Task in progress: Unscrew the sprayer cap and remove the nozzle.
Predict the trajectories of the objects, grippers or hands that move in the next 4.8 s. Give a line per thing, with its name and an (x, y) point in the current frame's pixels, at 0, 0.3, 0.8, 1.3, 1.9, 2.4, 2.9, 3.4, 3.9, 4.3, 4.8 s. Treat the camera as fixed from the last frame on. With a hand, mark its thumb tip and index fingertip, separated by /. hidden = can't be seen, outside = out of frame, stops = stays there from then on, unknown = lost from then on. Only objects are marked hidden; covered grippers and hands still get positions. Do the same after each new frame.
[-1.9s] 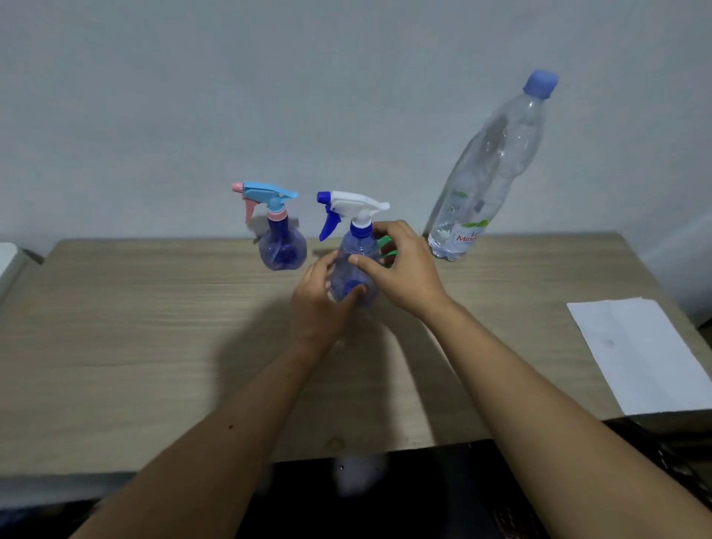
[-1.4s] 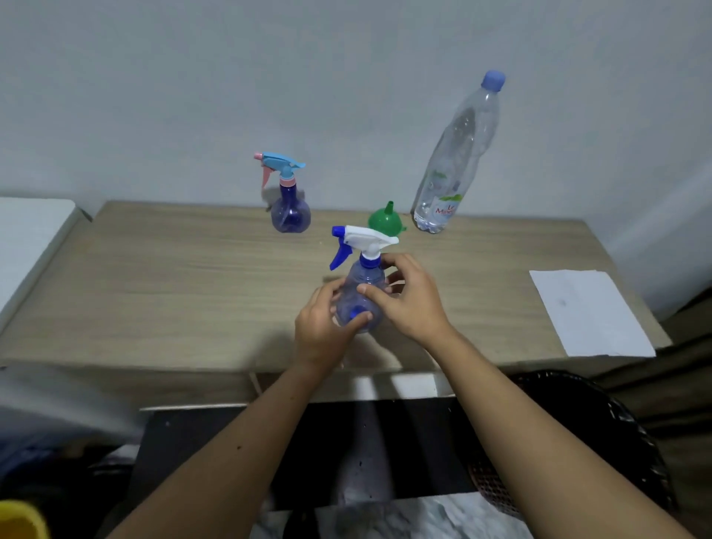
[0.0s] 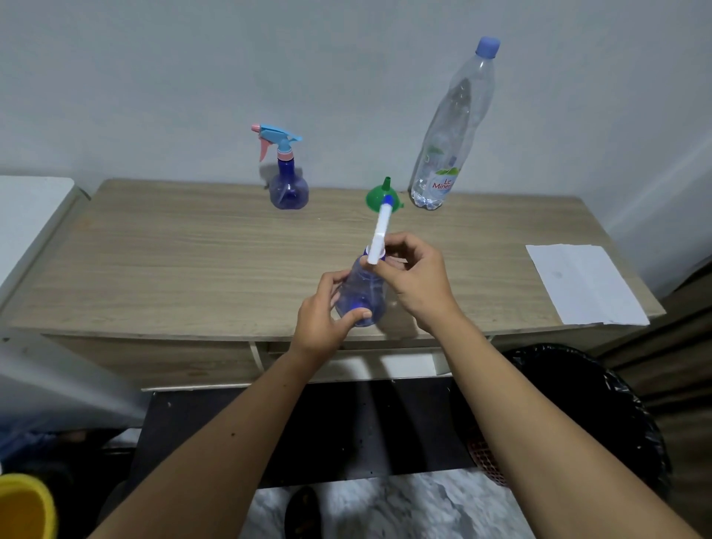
white and blue spray nozzle: (379, 233) (379, 233) (384, 234) (384, 234) (384, 234) (371, 234) (371, 239) (368, 237) (371, 236) (378, 237) (394, 199)
right hand: (369, 268)/(380, 251) (372, 271)/(379, 252) (373, 271)/(385, 252) (377, 269)/(378, 250) (370, 264)/(379, 246) (376, 260)/(378, 240) (364, 265)/(379, 247) (378, 265)/(378, 242) (378, 267)/(377, 240) (374, 263)/(381, 241) (388, 235)/(407, 204)

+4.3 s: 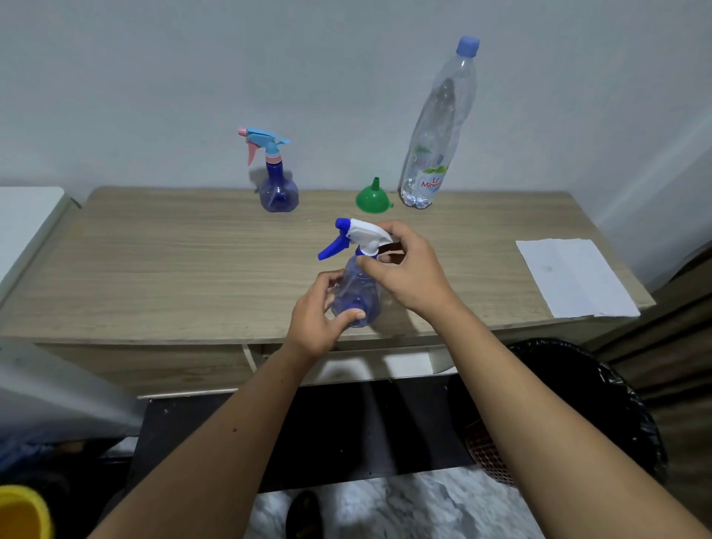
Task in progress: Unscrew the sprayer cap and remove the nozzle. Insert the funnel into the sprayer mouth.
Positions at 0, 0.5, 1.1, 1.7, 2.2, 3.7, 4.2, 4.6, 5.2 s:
translucent blue sprayer bottle body: (357, 293) (360, 290) (360, 289) (359, 289) (360, 285) (340, 264) (338, 254) (337, 255) (344, 281)
white and blue spray nozzle: (364, 236) (377, 197) (470, 113) (407, 264) (401, 273) (397, 280) stops
green funnel: (373, 198) (373, 198) (373, 198) (373, 198) (373, 198) (373, 198) (371, 197) (369, 195) (390, 195)
left hand: (364, 309)/(345, 275) (365, 310)/(347, 274) (361, 315)/(345, 282) (358, 315)/(342, 282) (363, 310)/(343, 275) (339, 291)/(324, 255) (338, 281)/(323, 245) (339, 283)/(324, 246) (342, 311)/(329, 273)
right hand: (361, 262)/(368, 240) (373, 234)/(391, 202) (465, 161)/(489, 140) (422, 285)/(423, 277) (410, 282)/(417, 269) (369, 208)/(390, 193) (359, 206)/(383, 190) (359, 205)/(380, 186) (374, 212)/(392, 180)

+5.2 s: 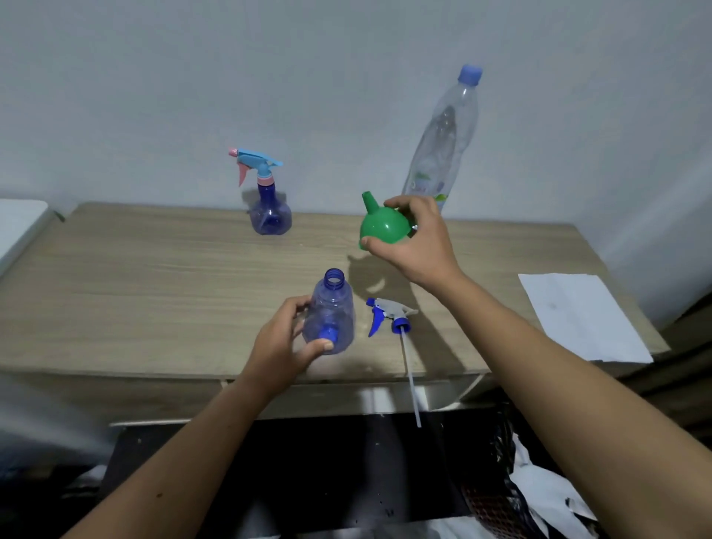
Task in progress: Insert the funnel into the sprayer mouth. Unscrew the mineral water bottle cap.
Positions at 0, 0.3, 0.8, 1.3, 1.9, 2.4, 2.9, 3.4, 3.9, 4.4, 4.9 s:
translucent blue sprayer bottle body: (330, 315) (332, 331) (332, 332) (332, 331) (332, 320) (333, 313) stops
green funnel: (384, 224) (398, 239) (388, 260) (370, 258) (348, 256) (343, 252) stops
large clear mineral water bottle: (443, 149) (443, 149) (443, 149) (443, 149) (443, 149) (443, 149) (443, 149) (443, 149) (443, 149) (444, 144) (470, 162)
light blue bottle cap: (469, 74) (469, 74) (469, 74) (469, 74) (469, 74) (469, 74) (469, 74) (469, 74) (469, 74) (468, 74) (503, 81)
left hand: (328, 347)/(316, 305) (334, 362)/(316, 318) (334, 362)/(317, 317) (335, 360)/(318, 316) (337, 343)/(317, 303) (337, 334)/(315, 296) (340, 353)/(298, 299) (431, 347)/(408, 306) (450, 243)/(408, 214) (454, 184)/(406, 166) (481, 203)/(431, 181)
right hand: (365, 242)/(386, 209) (381, 260)/(405, 217) (370, 284)/(395, 222) (348, 281)/(359, 227) (321, 291)/(329, 230) (314, 281)/(327, 226) (329, 280)/(345, 219) (442, 245)/(446, 212) (461, 182)/(482, 153) (441, 138)/(471, 105) (473, 152)/(505, 115)

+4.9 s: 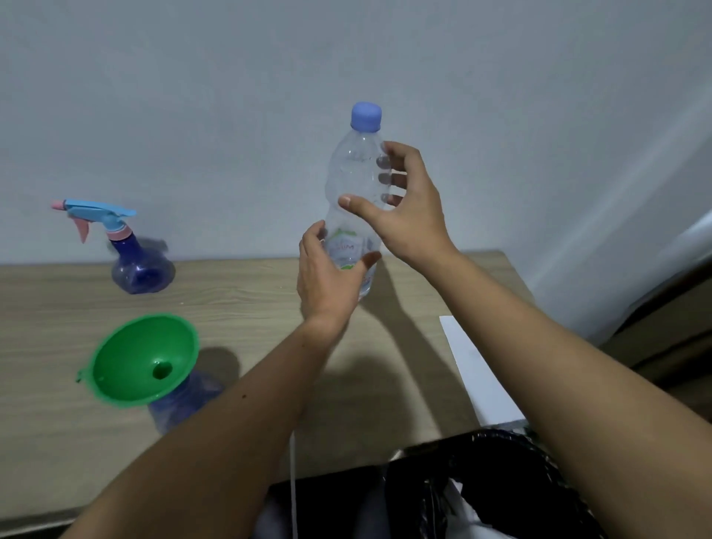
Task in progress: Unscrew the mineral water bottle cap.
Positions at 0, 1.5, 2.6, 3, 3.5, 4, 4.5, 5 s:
large clear mineral water bottle: (356, 206) (391, 347) (392, 342) (393, 344) (390, 342) (390, 336) (396, 327) (396, 331)
light blue bottle cap: (366, 117) (446, 294) (438, 282) (448, 278) (516, 262) (460, 394) (429, 422) (432, 430)
left hand: (378, 250)/(322, 226) (399, 415)/(352, 346) (394, 402)/(355, 335) (397, 407)/(357, 335) (394, 404)/(356, 335) (391, 403)/(355, 336) (387, 401)/(355, 340) (390, 407)/(354, 337)
right hand: (345, 200)/(382, 153) (422, 277)/(441, 259) (442, 260)/(427, 244) (442, 271)/(442, 238) (501, 269)/(507, 232) (455, 398)/(458, 374) (426, 426)/(430, 404) (431, 426)/(439, 394)

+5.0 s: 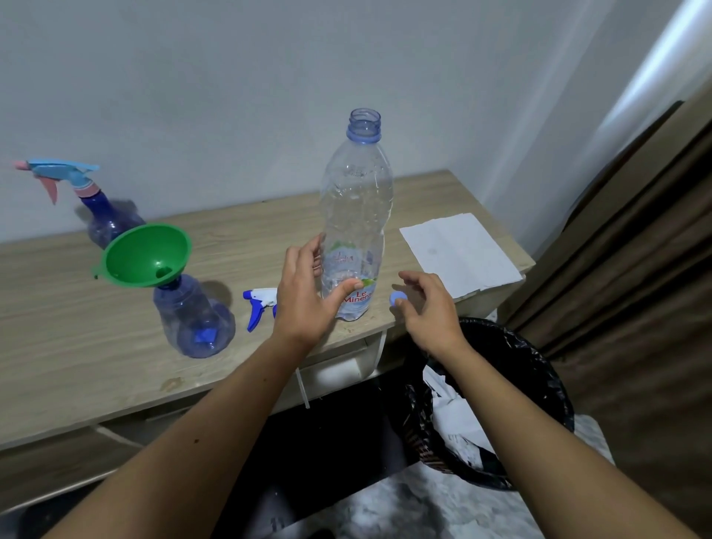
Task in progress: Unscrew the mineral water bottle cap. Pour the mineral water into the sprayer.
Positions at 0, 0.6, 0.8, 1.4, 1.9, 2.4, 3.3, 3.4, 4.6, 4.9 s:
large clear mineral water bottle: (355, 222) (354, 225) (347, 225) (320, 218) (305, 220) (311, 207) (315, 196) (315, 196) (300, 210) (299, 202)
left hand: (360, 281)/(322, 236) (294, 328)/(273, 300) (237, 346)/(212, 347) (218, 318)/(176, 295) (216, 321)/(178, 298) (215, 322)/(176, 294) (216, 322)/(176, 293) stops
right hand: (399, 302)/(402, 277) (322, 252)/(376, 210) (303, 249)/(368, 205) (291, 244)/(333, 203) (296, 251)/(288, 185) (315, 233)/(279, 177) (324, 226)/(279, 170) (326, 226)/(279, 172) (298, 241)/(278, 173) (276, 233)/(307, 172)

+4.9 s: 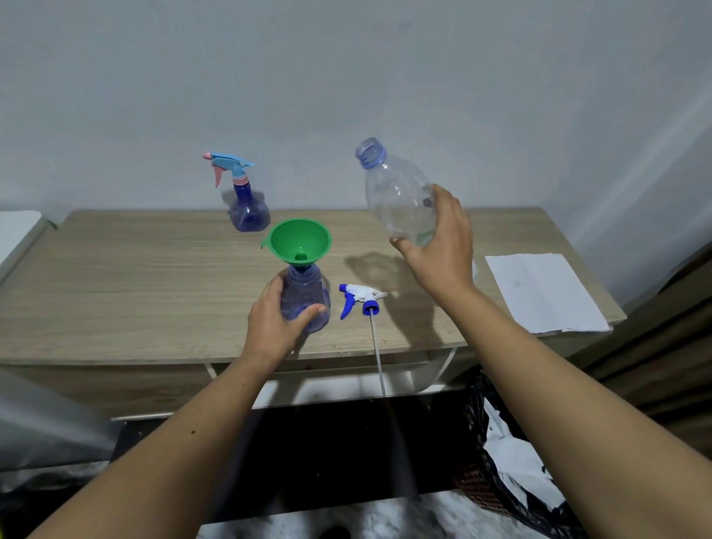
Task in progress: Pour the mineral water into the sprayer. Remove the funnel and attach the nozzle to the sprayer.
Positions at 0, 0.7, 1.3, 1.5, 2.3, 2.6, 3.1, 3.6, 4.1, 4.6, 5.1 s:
green funnel: (299, 242) (299, 242) (299, 242) (299, 242) (299, 242) (300, 239) (332, 227) (340, 263) (348, 260) (342, 254) (342, 254)
large clear mineral water bottle: (417, 217) (436, 223) (434, 226) (436, 229) (444, 222) stops
right hand: (392, 240)/(428, 193) (402, 233)/(446, 212) (403, 237)/(451, 214) (411, 238)/(456, 219) (317, 265)/(320, 248) (323, 257)/(322, 251) (361, 237)/(355, 234) (358, 272)/(356, 270) (352, 278)/(358, 268) (366, 297)/(374, 287) (359, 306)/(377, 302)

